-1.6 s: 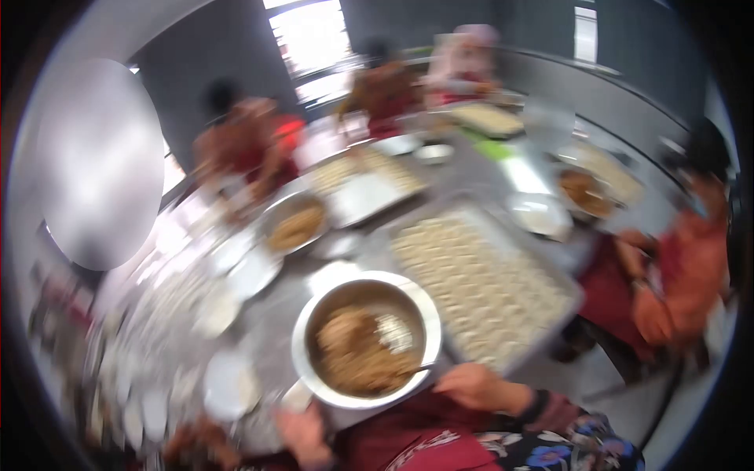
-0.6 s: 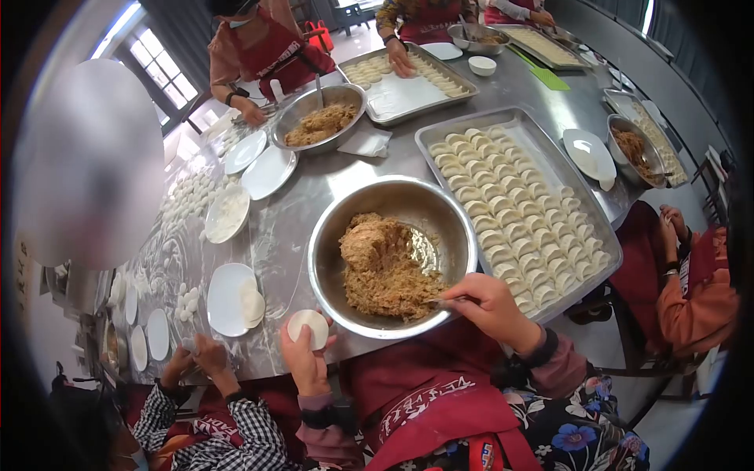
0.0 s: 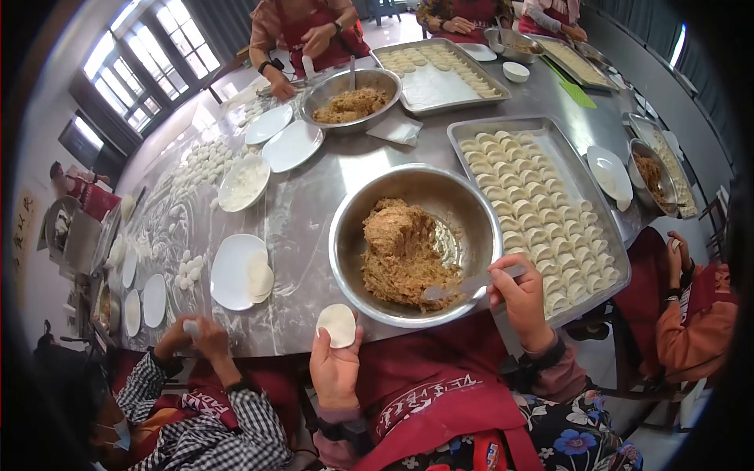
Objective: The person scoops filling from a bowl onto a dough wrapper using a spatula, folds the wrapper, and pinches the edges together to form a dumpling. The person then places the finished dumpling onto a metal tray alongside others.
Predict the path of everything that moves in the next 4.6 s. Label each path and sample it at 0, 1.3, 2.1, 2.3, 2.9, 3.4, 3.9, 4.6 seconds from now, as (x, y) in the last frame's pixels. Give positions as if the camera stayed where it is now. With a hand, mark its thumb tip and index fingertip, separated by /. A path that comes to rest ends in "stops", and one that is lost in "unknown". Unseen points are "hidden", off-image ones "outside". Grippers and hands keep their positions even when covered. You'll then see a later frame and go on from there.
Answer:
metal filling spatula: (474, 283) (468, 268) (490, 278) (474, 271) (462, 264) (417, 312) (407, 315) (435, 305)
round dumpling wrapper: (336, 325) (334, 327) (360, 315) (356, 318) (358, 313) (393, 294) (364, 298) (378, 306)
left hand: (318, 330)/(328, 314) (311, 334)/(327, 313) (330, 323)/(351, 300) (326, 326)/(347, 304) (332, 319)/(351, 299) (343, 302)/(390, 274) (321, 304)/(363, 278) (325, 310)/(371, 285)
right hand: (498, 271)/(494, 268) (481, 260)/(479, 263) (499, 264)/(498, 260) (476, 270)/(476, 268) (484, 252)/(477, 252) (453, 350)/(437, 339) (439, 354)/(425, 345) (479, 291)/(464, 288)

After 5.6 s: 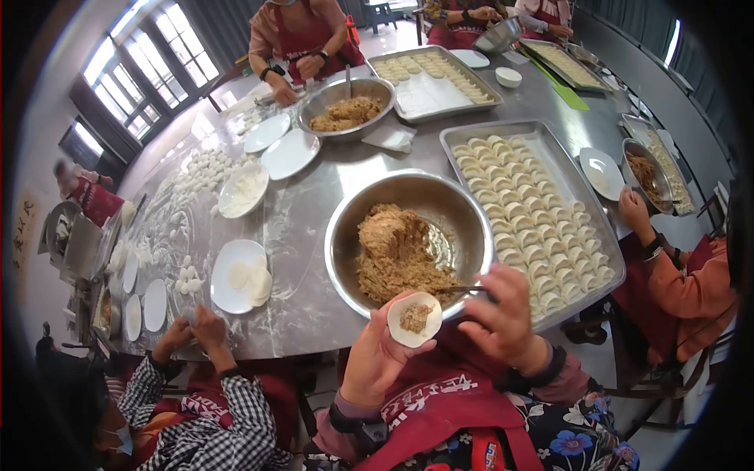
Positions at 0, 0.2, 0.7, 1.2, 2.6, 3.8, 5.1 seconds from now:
round dumpling wrapper: (415, 319) (430, 327) (416, 326) stops
left hand: (374, 308)/(411, 295) (398, 315)/(428, 301) (428, 332)/(425, 301) (412, 331)/(402, 296) (420, 330)/(420, 306) (414, 329)/(410, 301) (412, 325)/(407, 298)
right hand: (470, 321)/(472, 300) (450, 341)/(447, 333) (435, 317)/(438, 306) (428, 318)/(428, 307) (433, 323)/(436, 317) (426, 324)/(431, 319) (422, 321)/(426, 312)

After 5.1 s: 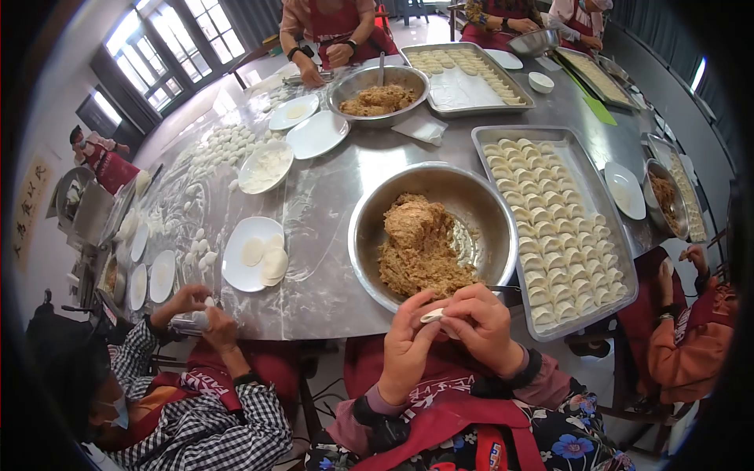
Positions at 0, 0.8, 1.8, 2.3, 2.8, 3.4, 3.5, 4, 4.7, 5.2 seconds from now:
round dumpling wrapper: (435, 317) (437, 317) (446, 313) (450, 325) (458, 335) (455, 322) (449, 323) (457, 327) (442, 331) (436, 342)
left hand: (436, 320)/(433, 291) (437, 324)/(435, 293) (447, 332)/(438, 293) (448, 331)/(437, 292) (459, 331)/(460, 311) (457, 339)/(447, 306) (455, 336)/(447, 303) (431, 324)/(454, 302) (417, 315)/(450, 305) (412, 312)/(451, 304)
right hand: (446, 316)/(451, 308) (443, 318)/(448, 309) (450, 313)/(452, 308) (446, 333)/(434, 309) (459, 331)/(452, 324) (453, 322)/(447, 312) (456, 320)/(451, 310) (470, 320)/(460, 300) (451, 328)/(440, 317) (442, 335)/(433, 333)

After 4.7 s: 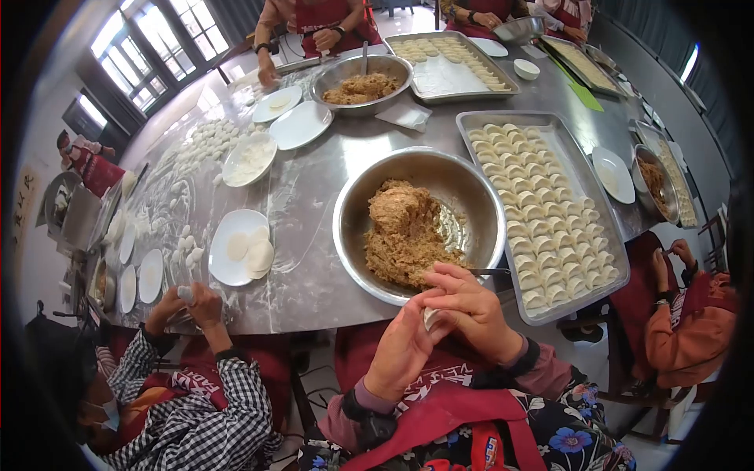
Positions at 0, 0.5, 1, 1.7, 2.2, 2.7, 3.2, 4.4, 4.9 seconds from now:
round dumpling wrapper: (431, 317) (412, 331) hidden hidden (454, 318) (481, 309) (549, 304) (583, 183) hidden
left hand: (404, 300)/(439, 290) (399, 298)/(440, 289) (406, 300)/(445, 300) (415, 307)/(447, 309) (417, 295)/(456, 290) (420, 296)/(461, 284) (471, 288)/(490, 268) (351, 293)/(364, 275) (251, 267)/(254, 262)
right hand: (440, 314)/(429, 301) (431, 321)/(422, 319) (425, 341)/(422, 333) (431, 342)/(431, 336) (450, 315)/(437, 306) (461, 307)/(454, 284) (497, 310)/(492, 289) (579, 190)/(575, 183) (581, 188)/(577, 187)

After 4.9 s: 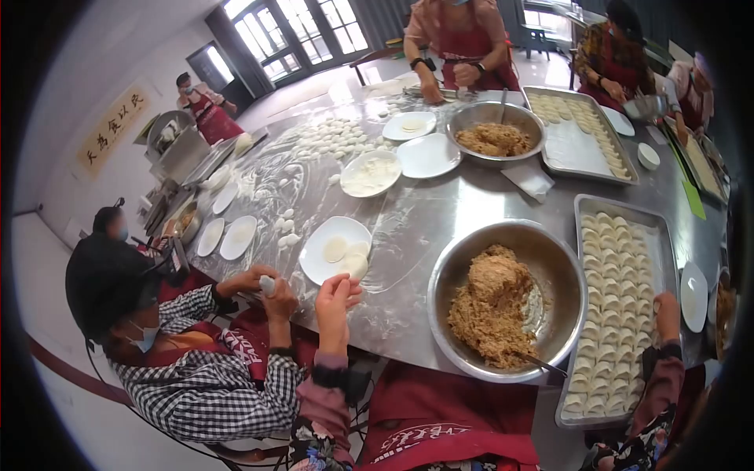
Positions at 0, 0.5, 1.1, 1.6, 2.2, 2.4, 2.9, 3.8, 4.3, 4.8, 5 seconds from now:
metal filling spatula: (542, 364) (542, 364) (540, 368) (539, 367) (548, 353) (549, 350) (547, 354) (531, 366) (546, 357) (480, 378) (507, 390)
round dumpling wrapper: (352, 266) (352, 267) (351, 267) (335, 263) (338, 266) (341, 260) (362, 303) (383, 318) (457, 335) (467, 339) (463, 338)
left hand: (343, 280)/(347, 276) (361, 264)/(362, 251) (356, 257)/(356, 257) (324, 245)/(323, 245) (331, 263)/(331, 253) (333, 263)/(328, 249) (359, 308)/(352, 289) (374, 316)/(386, 302) (421, 323)/(460, 313) (423, 322)/(479, 319) (423, 320)/(473, 316)
right hand: (661, 305)/(658, 302) (664, 307)/(662, 294) (553, 378)/(554, 360) (538, 376)/(541, 363) (551, 355)/(551, 347) (545, 354)/(545, 348) (546, 351)/(542, 345) (532, 371)/(532, 363) (569, 361)/(563, 350) (488, 410)/(484, 397) (514, 401)/(513, 388)

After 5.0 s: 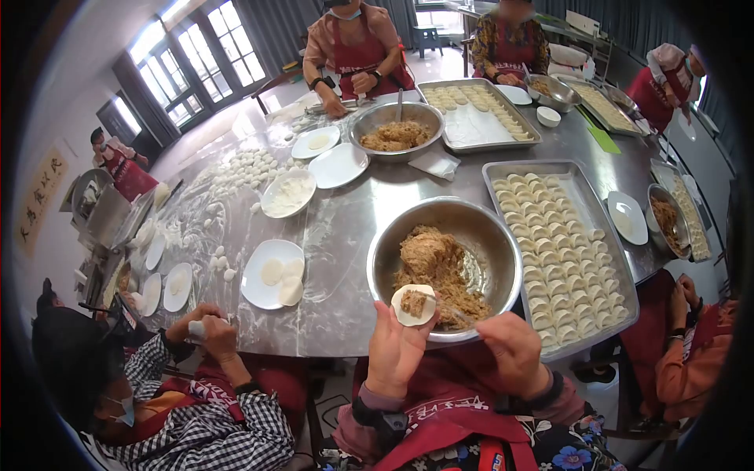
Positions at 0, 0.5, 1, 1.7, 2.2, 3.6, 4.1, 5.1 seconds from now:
metal filling spatula: (469, 321) (466, 310) (478, 307) (505, 303) stops
round dumpling wrapper: (413, 305) (421, 310) (421, 311) (436, 329) (452, 333) (440, 333) (437, 337) (439, 340)
left hand: (372, 301)/(416, 286) (380, 304)/(419, 291) (382, 307)/(418, 294) (391, 318)/(435, 309) (447, 339)/(452, 316) (445, 340)/(441, 312) (442, 341)/(441, 317) (446, 346)/(444, 324)
right hand: (483, 341)/(476, 329) (500, 309)/(490, 303) (511, 301)/(500, 297) (501, 323)/(502, 306) (461, 337)/(464, 331) (456, 338)/(462, 330) stops

